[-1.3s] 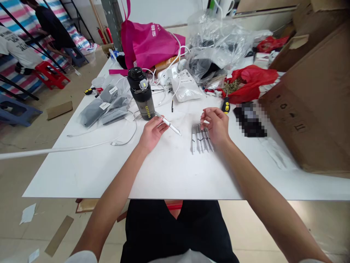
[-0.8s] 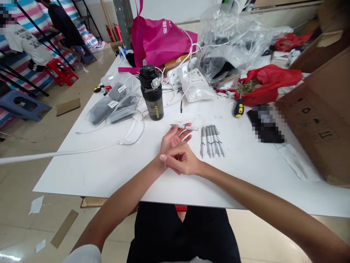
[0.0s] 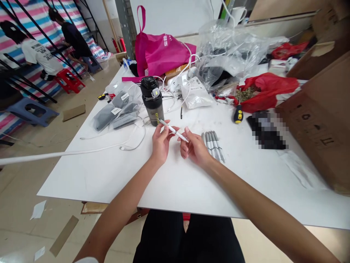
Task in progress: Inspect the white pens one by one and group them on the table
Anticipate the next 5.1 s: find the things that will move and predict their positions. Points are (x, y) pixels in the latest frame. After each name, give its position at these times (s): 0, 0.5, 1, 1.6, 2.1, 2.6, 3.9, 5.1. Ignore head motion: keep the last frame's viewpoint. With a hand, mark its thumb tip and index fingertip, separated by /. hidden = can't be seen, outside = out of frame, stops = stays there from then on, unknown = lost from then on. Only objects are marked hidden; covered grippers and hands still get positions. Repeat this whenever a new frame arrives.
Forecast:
left hand: (170, 124)/(170, 123) (171, 124)/(178, 121) (169, 123)/(168, 124) (171, 125)/(170, 123) (172, 126)/(168, 128) (172, 125)/(167, 128) (162, 119)/(160, 121) (180, 131)/(177, 130)
right hand: (183, 129)/(178, 142) (178, 135)/(176, 145) (179, 134)/(178, 145) (180, 133)/(175, 144) (177, 136)/(180, 141) (176, 138)/(181, 140) (178, 136)/(177, 138) (178, 136)/(181, 136)

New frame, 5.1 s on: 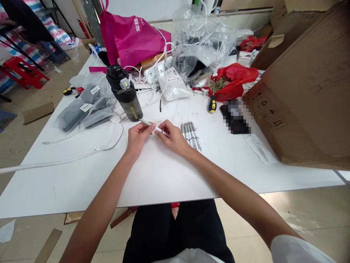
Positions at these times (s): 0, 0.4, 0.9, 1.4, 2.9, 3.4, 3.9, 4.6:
white pen with grey grip: (155, 128) (155, 126) (155, 126) (155, 126) (165, 126) (188, 123) (189, 123) (179, 120)
left hand: (156, 125)/(154, 125) (155, 125)/(154, 123) (154, 124)/(154, 123) (152, 123)/(152, 123) (164, 131)/(162, 129) unknown
right hand: (155, 130)/(159, 131) (156, 129)/(158, 132) (156, 128)/(159, 133) (156, 128)/(158, 129) (173, 110)/(172, 120) (196, 102)/(193, 120) (200, 102)/(195, 117) (193, 99)/(185, 113)

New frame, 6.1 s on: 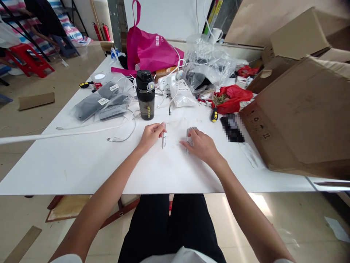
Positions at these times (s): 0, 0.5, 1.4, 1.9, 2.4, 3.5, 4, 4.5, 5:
white pen with grey grip: hidden (190, 137) (190, 137) (181, 124) (172, 128) (177, 130) (175, 129) (173, 126) (171, 127)
left hand: (168, 124)/(166, 133) (183, 170)/(187, 161) (168, 140)/(165, 146) (174, 118)/(177, 118) (172, 121)/(166, 125) (172, 122)/(171, 123) (168, 118)/(160, 124) (166, 117)/(161, 122) (162, 115)/(158, 120)
right hand: (181, 142)/(187, 140) (166, 180)/(175, 183) (186, 141)/(193, 147) (181, 132)/(184, 134) (173, 131)/(176, 141) (177, 132)/(177, 136) (176, 133)/(178, 132) (177, 131)/(173, 130) (176, 132)/(175, 132)

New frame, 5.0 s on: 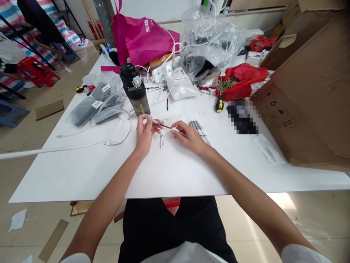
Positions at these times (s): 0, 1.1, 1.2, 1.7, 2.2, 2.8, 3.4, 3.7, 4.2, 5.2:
white pen with grey grip: (165, 126) (169, 128) (170, 128) (169, 128) (168, 127) (170, 130) (196, 121) (208, 122) (208, 120) (167, 132)
left hand: (152, 114)/(150, 119) (171, 128)/(169, 126) (171, 128)/(169, 126) (171, 128)/(169, 126) (170, 128)/(168, 126) (170, 128)/(170, 126) (158, 117)/(165, 122) (156, 115)/(161, 124) (157, 117)/(161, 126) (170, 134)/(170, 148)
right hand: (171, 131)/(172, 130) (171, 130)/(173, 133) (172, 130)/(173, 132) (171, 130)/(173, 134) (171, 130)/(172, 135) (174, 126)/(174, 137) (203, 101)/(199, 114) (224, 97)/(213, 119) (225, 97)/(216, 119) (167, 147)/(166, 134)

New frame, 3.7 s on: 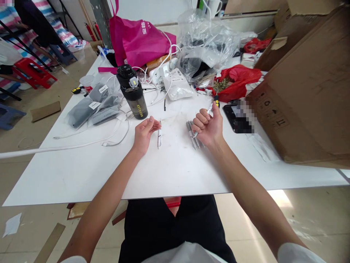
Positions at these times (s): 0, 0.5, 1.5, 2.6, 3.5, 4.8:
white pen with grey grip: (203, 122) (204, 120) (160, 138) stops
white pen with grey grip: (190, 134) (190, 134) (190, 134) (190, 134) (179, 114) (164, 133)
left hand: (153, 116)/(158, 125) (154, 117)/(158, 126) (167, 134)/(167, 148) (184, 153)/(188, 147) (169, 134)/(169, 126) (158, 121)/(157, 125)
right hand: (218, 98)/(209, 119) (220, 98)/(212, 119) (164, 147)/(163, 134) (192, 141)/(200, 150) (176, 122)/(180, 125) (165, 129)/(169, 141)

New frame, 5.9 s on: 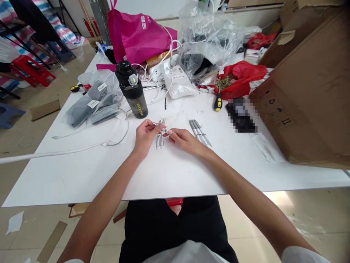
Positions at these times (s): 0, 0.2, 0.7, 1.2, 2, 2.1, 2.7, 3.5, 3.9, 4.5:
left hand: (165, 124)/(155, 129) (166, 124)/(156, 129) (162, 121)/(155, 126) (157, 117)/(151, 122) (169, 128)/(164, 125) (170, 130)/(167, 127) (169, 128)/(167, 127) (165, 125)/(164, 124) stops
right hand: (166, 134)/(171, 140) (166, 135)/(171, 136) (167, 134)/(170, 133) (169, 131)/(165, 129) (167, 133)/(172, 131) (167, 134)/(173, 132) (168, 132)/(169, 133) (168, 130)/(171, 133) (170, 128)/(172, 134) (173, 125)/(174, 129)

